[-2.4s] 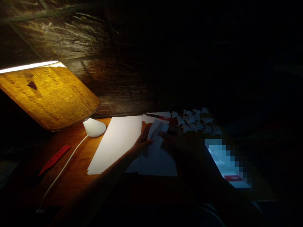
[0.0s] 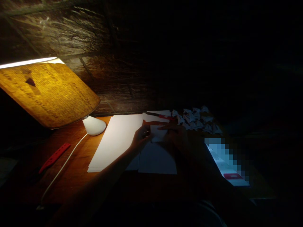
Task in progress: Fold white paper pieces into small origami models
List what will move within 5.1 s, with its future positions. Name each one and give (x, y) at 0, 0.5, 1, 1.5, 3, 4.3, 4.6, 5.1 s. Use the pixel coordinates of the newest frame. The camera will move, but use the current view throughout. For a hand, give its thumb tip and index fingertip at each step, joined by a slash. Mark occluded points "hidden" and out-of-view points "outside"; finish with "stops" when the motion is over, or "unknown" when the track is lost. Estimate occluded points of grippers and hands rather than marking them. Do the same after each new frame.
small white paper piece: (159, 134) (158, 138) (157, 138) (156, 139) (155, 140) (155, 143) (156, 144) (156, 141)
left hand: (156, 134)/(152, 131) (155, 135)/(154, 134) (155, 133)/(151, 137) (154, 133)/(152, 138) (153, 133)/(153, 137) (155, 135)/(152, 140) (154, 135)/(150, 140) (153, 133)/(147, 139)
right hand: (169, 131)/(161, 129) (160, 130)/(161, 130) (159, 131)/(160, 132) (158, 132)/(159, 133) (157, 133)/(159, 136) (159, 133)/(161, 136) (157, 133)/(160, 137) (157, 132)/(162, 138)

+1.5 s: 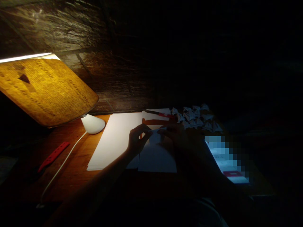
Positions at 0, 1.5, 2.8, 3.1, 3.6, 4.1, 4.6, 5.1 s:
small white paper piece: (156, 137) (155, 138) (155, 141) (155, 142) (156, 140) (154, 134) (155, 137) (154, 143)
right hand: (158, 130)/(158, 132) (157, 132)/(158, 134) (158, 131)/(160, 134) (156, 131)/(160, 135) (156, 131)/(162, 136) (155, 134)/(159, 136) (155, 137)/(160, 139) (153, 143)/(160, 144)

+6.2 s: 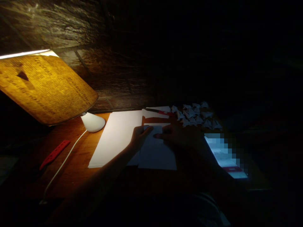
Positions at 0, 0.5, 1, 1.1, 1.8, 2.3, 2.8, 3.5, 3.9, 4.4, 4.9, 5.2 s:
right hand: (153, 137)/(161, 139) (154, 137)/(163, 139) (156, 131)/(159, 133) (156, 131)/(160, 133) (156, 131)/(160, 134) (157, 131)/(159, 133) (157, 131)/(159, 133) (157, 131)/(159, 133) (157, 128)/(158, 131) (157, 127)/(160, 132) (159, 130)/(158, 132) (158, 130)/(158, 132)

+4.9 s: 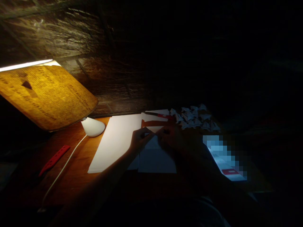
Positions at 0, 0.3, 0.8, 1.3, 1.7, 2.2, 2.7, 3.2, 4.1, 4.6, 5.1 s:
small white paper piece: (153, 141) (153, 142) (153, 139) (152, 140) (152, 138) (153, 143) (156, 141) (156, 144) (155, 131) (157, 131) (161, 134)
left hand: (154, 134)/(152, 136) (154, 134)/(151, 137) (152, 131)/(148, 136) (148, 131)/(143, 136) (148, 129)/(143, 133) (154, 132)/(149, 136) (154, 134)/(149, 138) (153, 137)/(151, 139) (149, 126)/(147, 133) (152, 128)/(148, 135) (148, 127)/(148, 131)
right hand: (158, 133)/(157, 136) (157, 133)/(157, 135) (155, 129)/(160, 135) (157, 130)/(159, 134) (158, 129)/(161, 133) (157, 133)/(158, 136) (157, 130)/(159, 133) (157, 134)/(158, 136) (160, 125)/(164, 133) (161, 123)/(167, 132) (160, 125)/(162, 132)

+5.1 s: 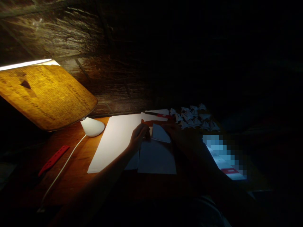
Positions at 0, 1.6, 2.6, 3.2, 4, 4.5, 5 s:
small white paper piece: (160, 134) (154, 131) (157, 132) (156, 134) (157, 137) (156, 138) (153, 138)
left hand: (148, 126)/(148, 131) (147, 126)/(146, 130) (152, 131)/(149, 128) (151, 129)/(149, 129) (152, 130)/(148, 135) (151, 128)/(148, 134) (153, 131)/(149, 136)

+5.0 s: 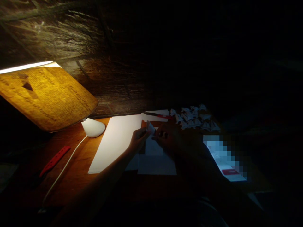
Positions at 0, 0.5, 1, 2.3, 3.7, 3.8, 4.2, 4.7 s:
small white paper piece: (153, 139) (156, 145) (157, 144) (158, 146) (159, 151) (158, 151) (157, 153) (157, 154)
left hand: (153, 132)/(149, 137) (157, 137)/(151, 142) (156, 138)/(154, 139) (156, 139)/(152, 141) (157, 142)/(152, 144) (158, 142)/(152, 144) (157, 143)/(151, 144) (157, 145)/(150, 145)
right hand: (153, 137)/(157, 137) (158, 130)/(158, 131) (157, 131)/(158, 131) (157, 132)/(159, 133) (158, 128)/(161, 133) (158, 128)/(161, 133) (160, 128)/(166, 134) (159, 129)/(164, 134)

